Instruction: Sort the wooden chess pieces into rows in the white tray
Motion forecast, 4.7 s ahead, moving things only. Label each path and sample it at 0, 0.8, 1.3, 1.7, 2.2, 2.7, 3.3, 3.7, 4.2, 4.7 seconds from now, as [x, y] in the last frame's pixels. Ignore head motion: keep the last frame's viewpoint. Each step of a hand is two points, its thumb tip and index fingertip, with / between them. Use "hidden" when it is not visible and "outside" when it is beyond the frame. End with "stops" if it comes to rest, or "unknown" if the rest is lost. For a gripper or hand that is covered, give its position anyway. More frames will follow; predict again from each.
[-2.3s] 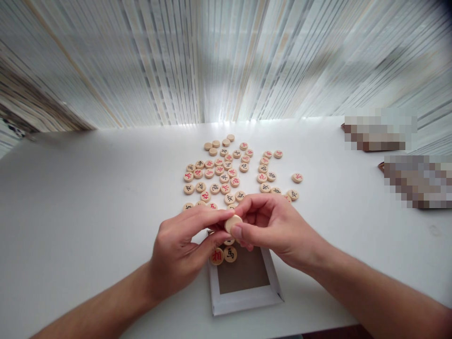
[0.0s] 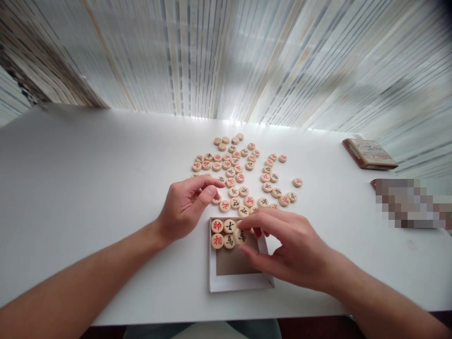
wooden chess piece with black horse character: [241, 236] [231, 242] stops
wooden chess piece with red horse character: [251, 158] [251, 158] [251, 158] [251, 158] [251, 158] [251, 158] [251, 158] [251, 158] [256, 159] [253, 179]
left hand: [215, 185]/[224, 188] [218, 188]/[226, 191] [213, 185]/[222, 187] [188, 159]/[198, 166] [194, 167]/[201, 174] [197, 169]/[203, 176] [200, 172]/[207, 179] [199, 172]/[206, 179] [199, 171]/[207, 179] [211, 177]/[216, 179]
right hand: [243, 239]/[242, 235] [236, 245]/[235, 252] [253, 214]/[257, 224] [274, 170]/[274, 183] [282, 164]/[280, 176] [281, 164]/[279, 175] [272, 167]/[267, 168] [259, 160]/[249, 154] [256, 160]/[256, 161] [243, 188]/[252, 180]

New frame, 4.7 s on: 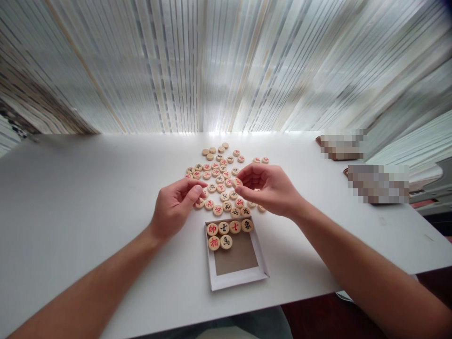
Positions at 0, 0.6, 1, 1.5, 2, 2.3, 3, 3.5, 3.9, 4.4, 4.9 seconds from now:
wooden chess piece with red horse character: [237, 184] [224, 198] [232, 196] [229, 202] [228, 209] [228, 205] [233, 212] [232, 213] [230, 210] [233, 213] [233, 214]
left hand: [201, 187]/[207, 188] [224, 199]/[224, 195] [231, 199]/[232, 192] [228, 212]/[230, 197] [227, 217]/[235, 200] [227, 215]/[231, 196] [231, 221]/[238, 208] [234, 225]/[236, 209] [230, 223]/[230, 206] [234, 226]/[239, 211] [230, 225]/[234, 209]
right hand: [230, 192]/[237, 184] [221, 209]/[226, 200] [233, 205]/[231, 195] [229, 208]/[229, 203] [227, 211]/[229, 210] [229, 212]/[225, 202] [225, 231]/[234, 214] [231, 216]/[236, 213] [231, 223]/[232, 210] [229, 222]/[237, 215] [230, 231]/[235, 213]

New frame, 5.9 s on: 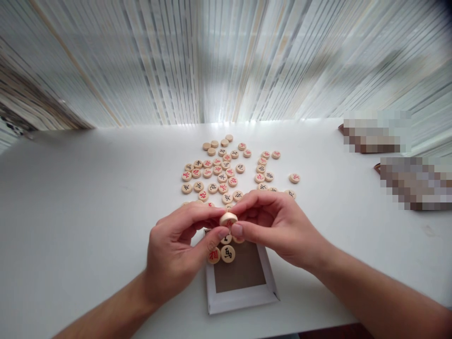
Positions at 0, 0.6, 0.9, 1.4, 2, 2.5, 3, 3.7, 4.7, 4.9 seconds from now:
left hand: [225, 231]/[231, 215] [224, 226]/[227, 214] [222, 226]/[222, 213] [221, 225]/[221, 216] [224, 227]/[224, 210] [224, 225]/[223, 212] [222, 225]/[222, 214] [227, 228]/[227, 213] [231, 235]/[235, 218] [231, 236]/[233, 220]
right hand: [229, 248]/[232, 217] [226, 241]/[226, 211] [227, 231]/[224, 206] [227, 235]/[220, 208] [223, 248]/[224, 210] [226, 228]/[222, 213] [222, 233]/[224, 218] [227, 231]/[228, 218] [228, 242]/[232, 222] [229, 242]/[232, 222]

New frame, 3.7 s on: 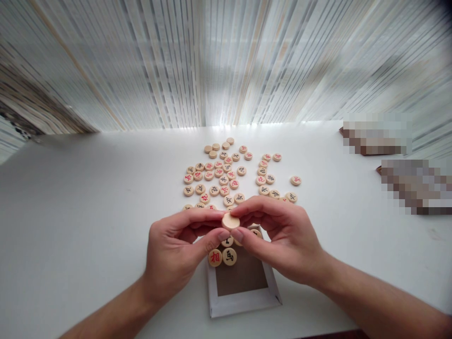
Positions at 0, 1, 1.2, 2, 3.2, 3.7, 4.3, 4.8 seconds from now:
wooden chess piece with red horse character: [231, 221] [235, 227] [234, 228] [234, 233] [229, 220] [227, 225] [225, 225] [225, 228]
left hand: [228, 231]/[228, 216] [232, 238]/[236, 221] [233, 239]/[235, 223] [236, 243]/[241, 222] [226, 229]/[228, 215] [230, 226]/[235, 214] [227, 230]/[223, 201] [228, 232]/[222, 204]
right hand: [228, 234]/[229, 221] [229, 245]/[233, 225] [230, 245]/[233, 225] [229, 242]/[236, 228] [230, 241]/[229, 217] [226, 233]/[226, 226] [229, 233]/[224, 220] [228, 236]/[224, 222]

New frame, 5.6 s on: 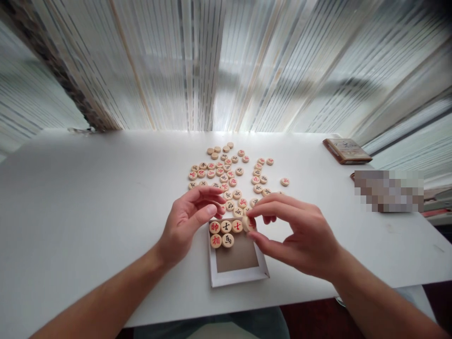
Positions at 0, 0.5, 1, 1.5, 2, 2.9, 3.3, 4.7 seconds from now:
wooden chess piece with red horse character: [249, 223] [244, 247] [242, 244] [240, 242] stops
left hand: [217, 206]/[223, 195] [220, 203]/[222, 194] [224, 205]/[224, 196] [225, 206]/[225, 198] [226, 207]/[226, 198] [226, 208]/[226, 198] [226, 208]/[226, 198] [201, 185]/[201, 187]
right hand: [250, 230]/[248, 226] [248, 249]/[244, 251] [248, 248]/[239, 248] [246, 246]/[239, 247] [245, 245]/[237, 244] [246, 232]/[242, 235] [245, 229]/[242, 233] [269, 164]/[269, 172]

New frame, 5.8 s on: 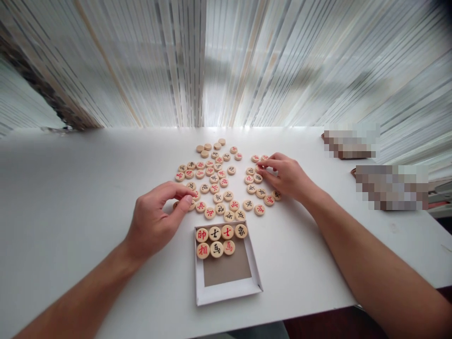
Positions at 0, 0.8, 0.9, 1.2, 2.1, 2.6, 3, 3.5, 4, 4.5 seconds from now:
wooden chess piece with red horse character: [260, 166] [220, 200] [211, 207] [208, 207] [217, 218] [219, 226] [217, 219] [220, 231] [219, 229] [216, 220]
left hand: [191, 195]/[194, 196] [204, 206]/[205, 197] [209, 209]/[210, 198] [211, 210]/[212, 204] [216, 222]/[218, 207] [225, 235]/[234, 216] [221, 230]/[228, 205] [224, 243]/[224, 223] [224, 238]/[231, 224] [220, 232]/[224, 209]
right hand: [260, 169]/[257, 167] [218, 209]/[218, 191] [208, 218]/[207, 199] [207, 219]/[209, 203] [212, 228]/[218, 220] [211, 226]/[226, 231] [215, 230]/[214, 220] [210, 254]/[211, 222] [209, 241]/[226, 236] [215, 238]/[217, 222]

